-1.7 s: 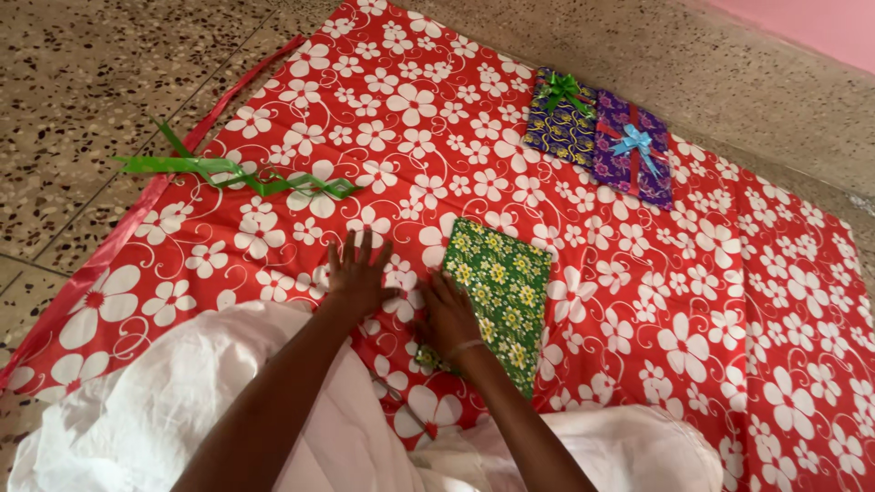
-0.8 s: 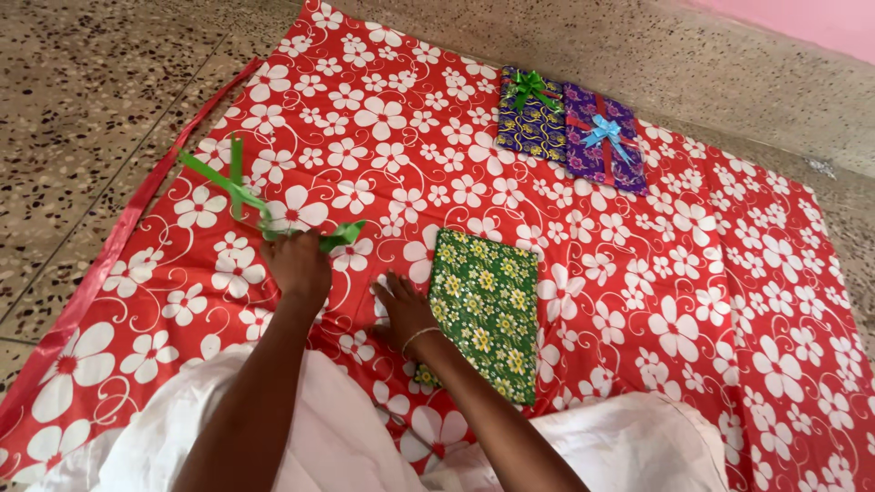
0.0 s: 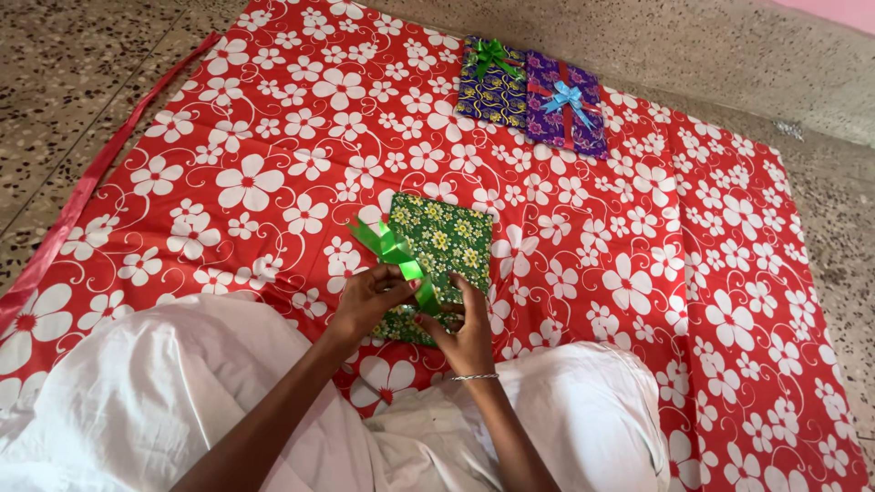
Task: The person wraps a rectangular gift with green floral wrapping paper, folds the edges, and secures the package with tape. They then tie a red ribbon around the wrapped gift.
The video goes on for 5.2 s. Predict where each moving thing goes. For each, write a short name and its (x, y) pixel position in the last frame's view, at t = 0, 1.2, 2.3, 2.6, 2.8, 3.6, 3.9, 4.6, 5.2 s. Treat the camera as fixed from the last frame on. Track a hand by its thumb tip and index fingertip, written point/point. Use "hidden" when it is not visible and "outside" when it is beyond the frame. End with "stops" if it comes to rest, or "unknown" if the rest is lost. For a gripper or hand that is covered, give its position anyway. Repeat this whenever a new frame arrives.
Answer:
curly green ribbon: (401, 260) (379, 268) (331, 231) (331, 231) (331, 231) (331, 231) (331, 231) (255, 225) (224, 232)
long red ribbon: (62, 225) (62, 225) (62, 225) (62, 225) (56, 314) (280, 245) (382, 264) (498, 284) (417, 294)
left hand: (413, 287)/(414, 279) (371, 274)/(362, 274) (178, 233)/(120, 195) (140, 270)/(99, 251) (117, 283)/(116, 275) (355, 264)/(353, 255) (402, 293)/(398, 260) (321, 252)/(279, 247) (422, 302)/(425, 300)
right hand: (423, 319)/(450, 285) (454, 315)/(452, 301) (252, 274)/(244, 231) (223, 284)/(213, 242) (222, 295)/(210, 257) (347, 281)/(350, 254) (423, 292)/(421, 278) (511, 287)/(496, 292) (444, 312)/(443, 324)

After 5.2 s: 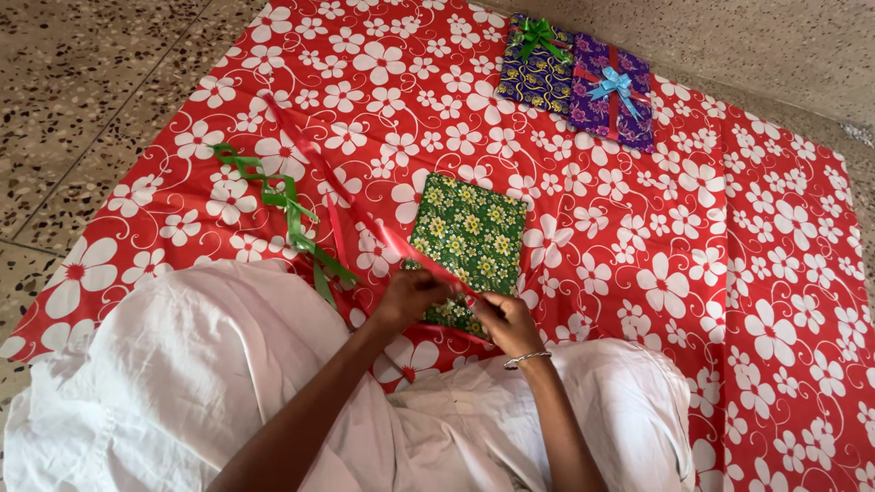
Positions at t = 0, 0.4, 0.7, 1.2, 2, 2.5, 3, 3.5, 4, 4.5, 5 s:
long red ribbon: (451, 280) (481, 267) (478, 277) (462, 267) (439, 261) (444, 275) (438, 251) (436, 246) (439, 270) (444, 251) (441, 223)
left hand: (453, 289)/(455, 287) (413, 255)/(416, 258) (416, 252)/(420, 255) (400, 253)/(401, 268) (420, 266)/(424, 265) (439, 275)/(442, 277) (357, 232)/(355, 232) (343, 226)/(351, 225) (444, 276)/(444, 281) (427, 252)/(421, 248) (415, 229)/(408, 234)
right hand: (474, 300)/(472, 313) (536, 285)/(530, 278) (550, 281)/(551, 276) (583, 283)/(578, 272) (500, 281)/(497, 284) (487, 283)/(477, 293) (546, 280)/(534, 286) (557, 285)/(546, 287) (483, 289)/(477, 288) (513, 268)/(514, 271) (518, 252)/(520, 256)

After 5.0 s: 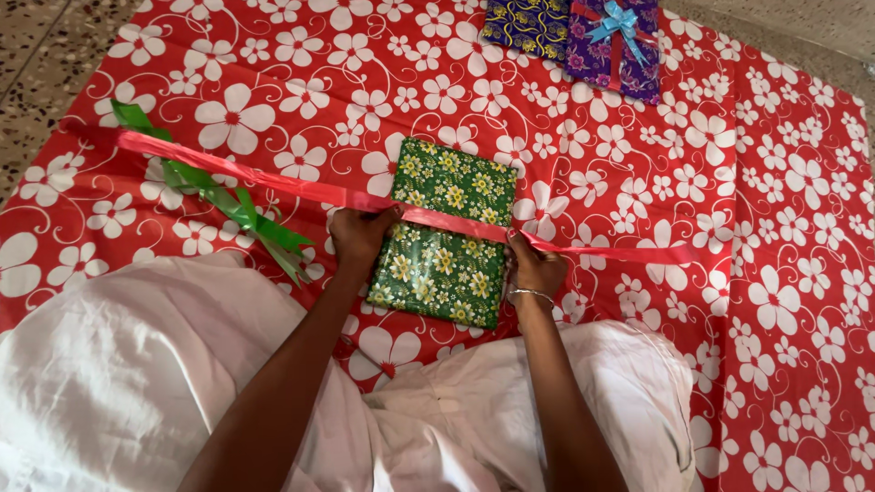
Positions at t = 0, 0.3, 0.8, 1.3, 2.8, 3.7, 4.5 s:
green floral wrapped gift: (444, 230) (444, 230) (444, 230) (444, 230) (444, 230) (473, 229) (486, 217)
long red ribbon: (427, 217) (424, 218) (424, 222) (423, 220) (427, 224) (446, 222) (406, 219)
right hand: (513, 233)/(514, 237) (512, 232)/(515, 240) (509, 236)/(511, 247) (510, 236)/(513, 245) (512, 240)/(514, 255) (548, 244)/(552, 242) (558, 243)/(555, 236)

